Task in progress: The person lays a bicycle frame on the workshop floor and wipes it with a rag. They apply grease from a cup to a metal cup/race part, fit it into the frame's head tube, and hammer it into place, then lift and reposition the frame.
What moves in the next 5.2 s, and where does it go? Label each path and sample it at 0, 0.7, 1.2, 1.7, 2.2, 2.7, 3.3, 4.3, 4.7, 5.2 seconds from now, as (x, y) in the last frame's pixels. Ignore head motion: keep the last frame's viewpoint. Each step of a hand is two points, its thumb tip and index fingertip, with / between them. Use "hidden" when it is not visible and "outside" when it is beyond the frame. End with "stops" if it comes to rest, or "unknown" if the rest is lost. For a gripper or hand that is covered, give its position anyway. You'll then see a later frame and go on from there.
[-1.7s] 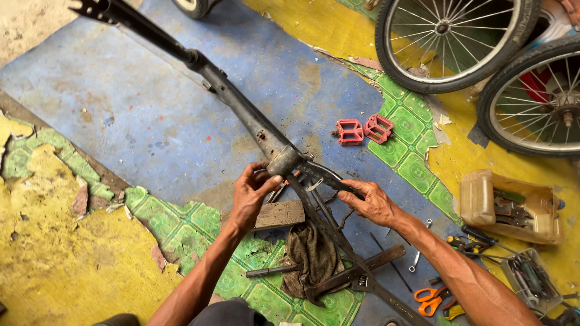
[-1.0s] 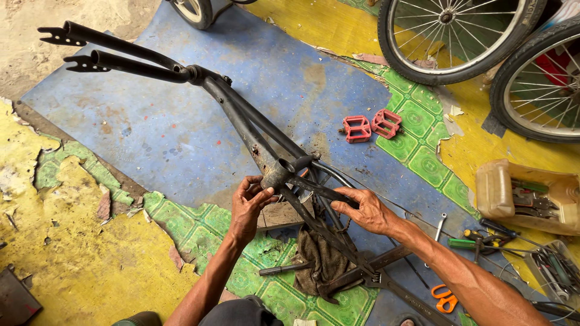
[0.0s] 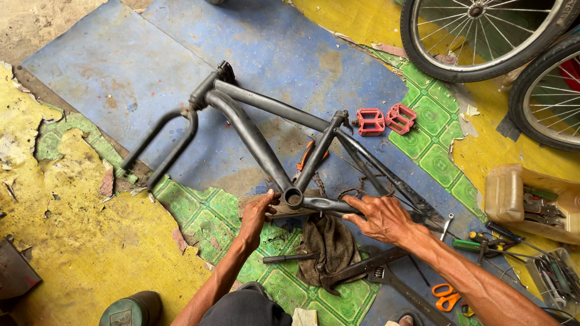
black bicycle frame with fork: (266, 158) (271, 160) (274, 160) (273, 159) (272, 157) (288, 144) (297, 130) (301, 122) stops
dark metal rod tool: (288, 257) (288, 257) (288, 257) (288, 257) (288, 257) (288, 257) (288, 257) (288, 257) (287, 257) (297, 244)
left hand: (273, 190)/(282, 196) (292, 206)/(291, 201) (293, 209)/(290, 200) (280, 205)/(275, 196) (277, 174)/(276, 172) (275, 142)/(281, 142) (317, 145)/(298, 134) (308, 136)/(315, 111) stops
right hand: (346, 218)/(346, 198) (349, 221)/(349, 202) (348, 218)/(353, 203) (350, 214)/(356, 205) (352, 218)/(359, 209) (377, 208)/(388, 209) (389, 189)/(411, 196) (396, 172)/(402, 151) (299, 263)/(287, 245) (294, 254)/(294, 247)

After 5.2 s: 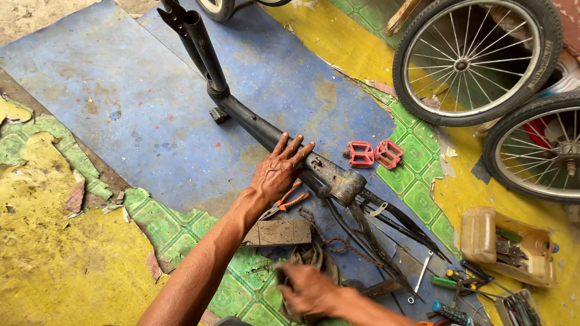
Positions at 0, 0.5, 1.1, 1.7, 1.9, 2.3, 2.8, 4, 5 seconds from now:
dark metal rod tool: (285, 278) (377, 204) (364, 194) (382, 189) (382, 181) (355, 183) (354, 183) (349, 181) (364, 172)
left hand: (302, 170)/(312, 144) (302, 170)/(315, 144) (303, 170)/(315, 144) (303, 171)/(316, 143) (303, 170)/(316, 142) (303, 170)/(316, 143) (303, 170)/(316, 143) (307, 170)/(318, 143) (313, 178)/(317, 144)
right hand: (281, 288)/(281, 281) (360, 197)/(362, 187) (353, 191)/(359, 181) (366, 186)/(371, 175) (366, 182)/(370, 171) (341, 180)/(346, 170) (340, 181)/(342, 171) (339, 185)/(334, 173) (350, 177)/(351, 165)

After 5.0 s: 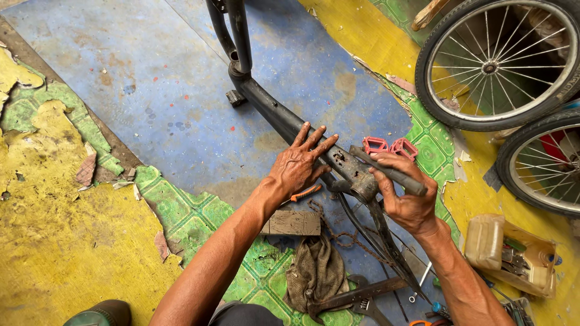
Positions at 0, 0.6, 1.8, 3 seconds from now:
black bicycle frame with fork: (321, 146) (316, 146) (309, 149) (313, 149)
dark metal rod tool: (390, 171) (404, 171) (286, 275) (286, 275)
left hand: (329, 171)/(337, 136) (328, 171)/(332, 137) (273, 100)/(238, 77) (156, 65)/(145, 95)
right hand: (373, 174)/(377, 162) (374, 173)/(374, 167) (357, 230)/(391, 187) (381, 182)/(400, 135)

